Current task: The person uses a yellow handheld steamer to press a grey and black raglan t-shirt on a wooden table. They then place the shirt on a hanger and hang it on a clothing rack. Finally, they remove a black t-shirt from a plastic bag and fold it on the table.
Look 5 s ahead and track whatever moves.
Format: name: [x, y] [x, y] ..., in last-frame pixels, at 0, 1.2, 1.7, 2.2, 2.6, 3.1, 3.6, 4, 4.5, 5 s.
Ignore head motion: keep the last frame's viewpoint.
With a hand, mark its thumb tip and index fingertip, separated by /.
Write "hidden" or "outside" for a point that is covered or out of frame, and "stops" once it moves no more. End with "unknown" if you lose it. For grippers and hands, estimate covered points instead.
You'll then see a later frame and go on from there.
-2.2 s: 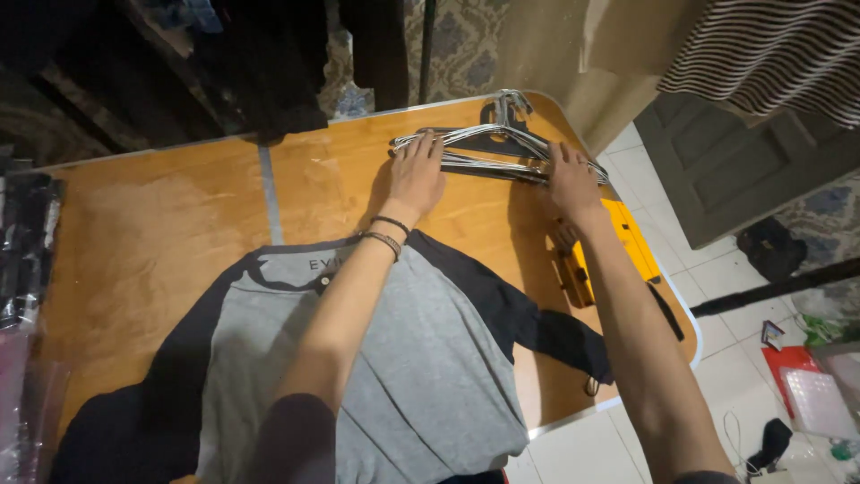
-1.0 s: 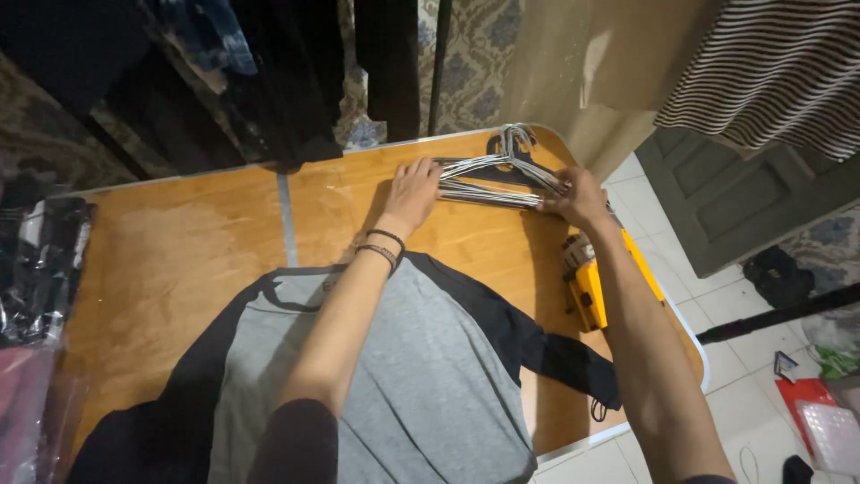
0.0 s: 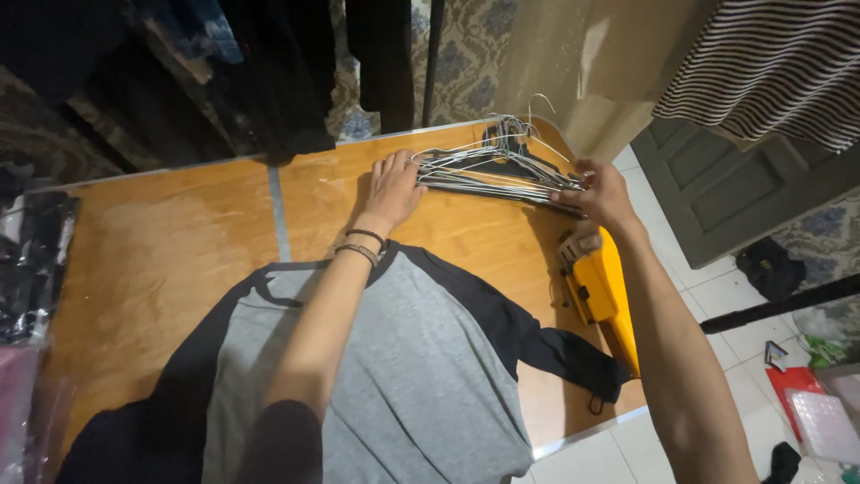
grey and black raglan t-shirt: [376, 383] [376, 383] [368, 378] [366, 381] [361, 385] [361, 385] [364, 381] [359, 384] [349, 389] [344, 396]
bunch of wire hangers: [497, 172] [459, 197] stops
single wire hanger: [508, 151] [365, 269] [351, 247] [307, 238] [282, 197] [289, 193] [294, 178] [295, 178] [317, 181] [277, 187]
left hand: [424, 189]/[422, 157] [251, 289]/[282, 287] [273, 274]/[266, 259] [281, 284]/[276, 266] [279, 287]/[273, 263] [283, 288]/[280, 270] [283, 287]/[282, 273] [279, 280]/[279, 258] [279, 298]/[284, 276] [273, 278]/[273, 261]
right hand: [555, 198]/[576, 166] [381, 228]/[398, 240] [374, 224]/[383, 235] [347, 213]/[350, 231] [343, 185]/[338, 202] [344, 183]/[340, 197] [347, 176]/[340, 190] [349, 174]/[341, 188] [382, 164]/[362, 176] [342, 187]/[331, 199]

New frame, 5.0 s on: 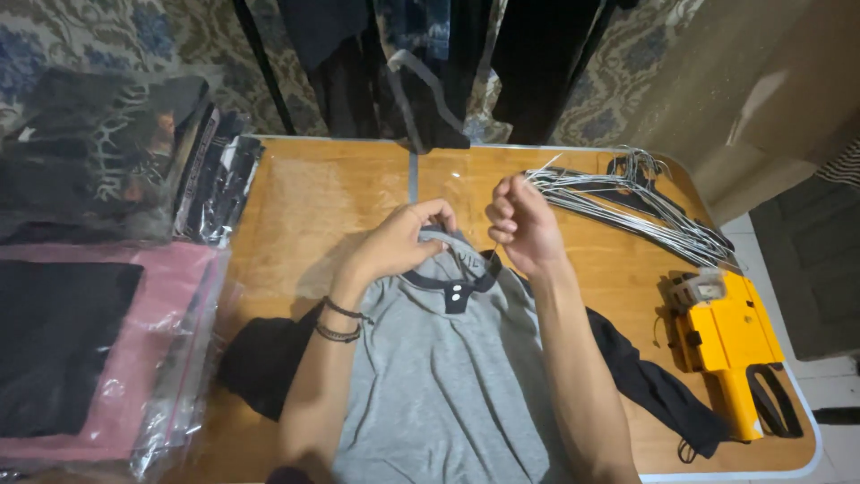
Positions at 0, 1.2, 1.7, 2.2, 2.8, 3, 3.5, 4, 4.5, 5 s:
grey and black raglan t-shirt: [450, 376] [452, 385] [456, 383] [465, 375] [467, 376] [465, 376] [466, 371] [467, 370] [467, 357] [472, 355]
single wire hanger: [468, 168] [483, 205] [486, 236] [498, 255] [501, 257] [494, 262] [485, 254] [487, 249] [471, 207] [477, 201]
left hand: [446, 248]/[451, 233] [423, 239]/[430, 203] [421, 245]/[441, 193] [403, 241]/[410, 194] [395, 232]/[405, 192] [404, 225]/[410, 208] [450, 251]/[431, 248] [448, 224]/[445, 223] [416, 186]/[409, 186] [422, 186]/[415, 185]
right hand: [526, 179]/[512, 188] [540, 210]/[530, 221] [534, 224]/[538, 243] [542, 233]/[551, 253] [547, 240]/[544, 249] [522, 256]/[522, 266] [513, 222]/[525, 242] [508, 218]/[509, 222] [536, 226]/[538, 203] [545, 210]/[567, 221]

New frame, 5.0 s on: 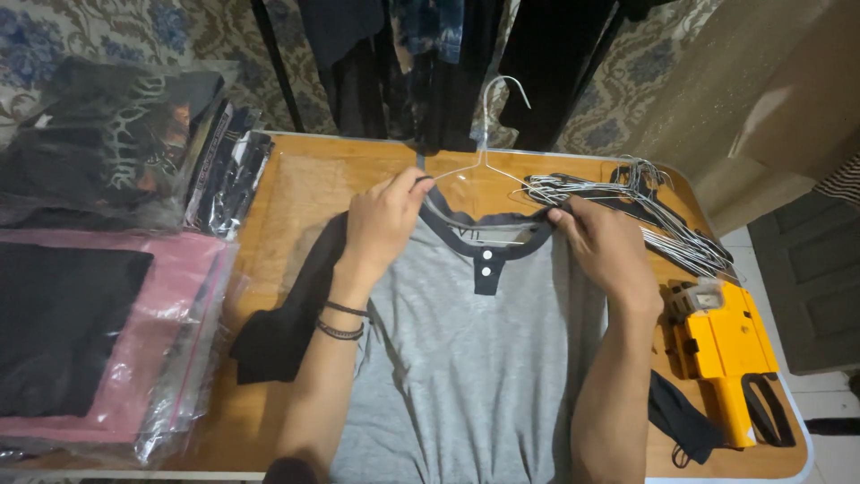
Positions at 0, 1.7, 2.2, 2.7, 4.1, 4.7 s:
grey and black raglan t-shirt: [473, 356] [482, 194] [463, 226] [438, 137] outside outside
single wire hanger: [484, 202] hidden hidden hidden hidden outside
right hand: [552, 214]/[573, 226] [695, 51]/[667, 47] [617, 55]/[571, 77] [629, 129]/[575, 153] unknown

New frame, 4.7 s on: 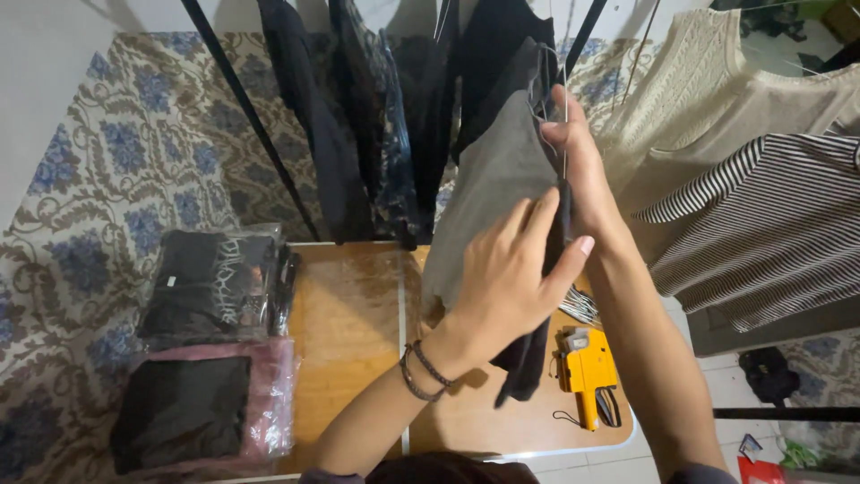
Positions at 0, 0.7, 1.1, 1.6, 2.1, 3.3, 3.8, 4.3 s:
grey and black raglan t-shirt: [494, 202] [505, 143] [486, 134] [465, 100] [451, 96] [439, 175] stops
single wire hanger: [558, 121] [546, 14] [506, 6] outside outside hidden hidden hidden
left hand: [587, 241]/[553, 188] [442, 168]/[422, 138] [435, 151]/[409, 115] [436, 159]/[422, 119] [437, 159]/[418, 119] [380, 339]/[377, 326] [369, 433]/[347, 413] [368, 481]/[348, 458]
right hand: [551, 128]/[549, 85] outside outside outside outside [415, 295]/[435, 266] [406, 434]/[409, 400] [398, 481]/[407, 437]

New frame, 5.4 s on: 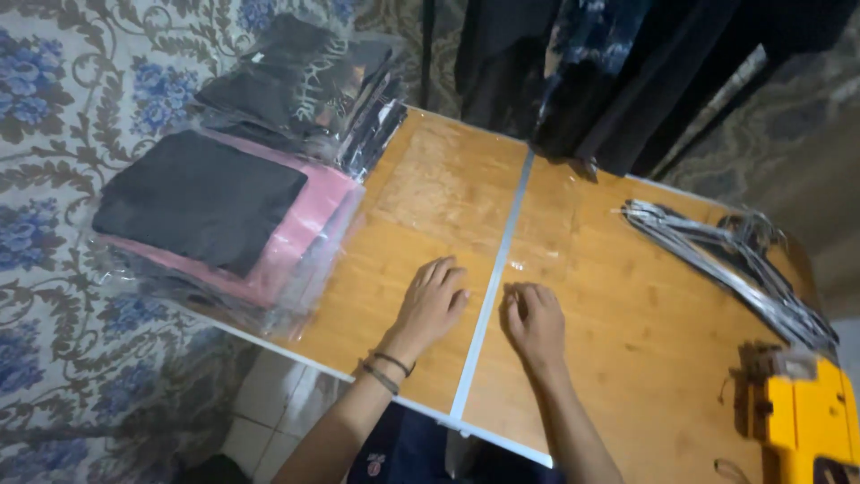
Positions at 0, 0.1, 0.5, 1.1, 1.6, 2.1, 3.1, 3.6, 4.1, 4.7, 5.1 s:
black t-shirt in clear plastic bag: [202, 202] [202, 202] [202, 202] [202, 202] [202, 202] [202, 202] [198, 206] [218, 202] [378, 197] [559, 290] [562, 301]
left hand: [466, 292]/[461, 269] [464, 291]/[460, 269] [463, 287]/[457, 267] [459, 294]/[453, 276] [460, 288]/[455, 271] [437, 277]/[437, 266] [176, 212]/[162, 207] [191, 194]/[184, 195] [349, 188]/[341, 186] [543, 267]/[537, 260] [545, 272]/[542, 267]
right hand: [510, 295]/[513, 288] [509, 297]/[509, 289] [507, 293]/[507, 287] [505, 299]/[504, 293] [507, 292]/[508, 285] [472, 288]/[473, 273] [236, 240]/[232, 212] [268, 217]/[258, 209] [414, 223]/[409, 213] [585, 312]/[587, 303] [556, 337]/[559, 321]

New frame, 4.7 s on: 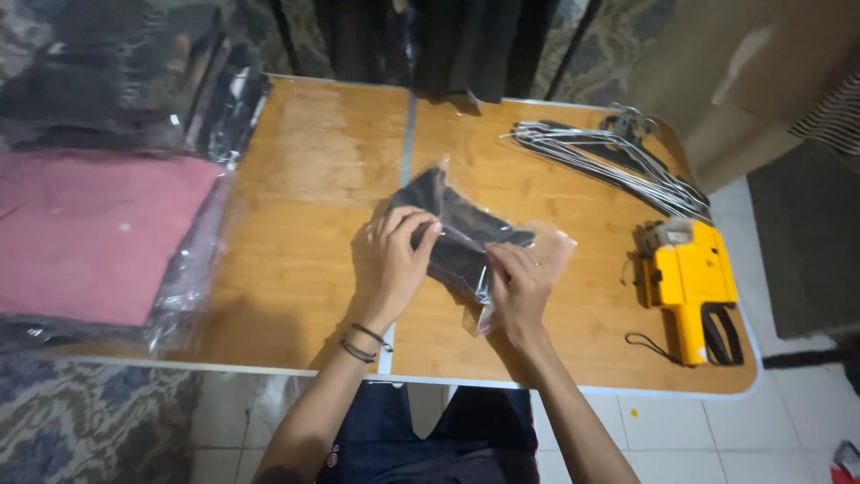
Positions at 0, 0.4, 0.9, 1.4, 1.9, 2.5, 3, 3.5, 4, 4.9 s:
left hand: [436, 227]/[430, 222] [442, 231]/[439, 227] [427, 207]/[427, 181] [416, 276]/[413, 247] [390, 314]/[373, 300] [417, 320]/[408, 289] [415, 316]/[409, 307] [408, 305]/[410, 311] [406, 299]/[411, 311] [409, 308]/[403, 315]
right hand: [491, 258]/[489, 249] [471, 291]/[471, 274] [471, 293]/[480, 265] [498, 284]/[514, 257] [456, 334]/[450, 322] [428, 321]/[425, 314] [428, 313]/[430, 308] [419, 307]/[419, 303] [411, 305]/[410, 299] [413, 299]/[419, 292]

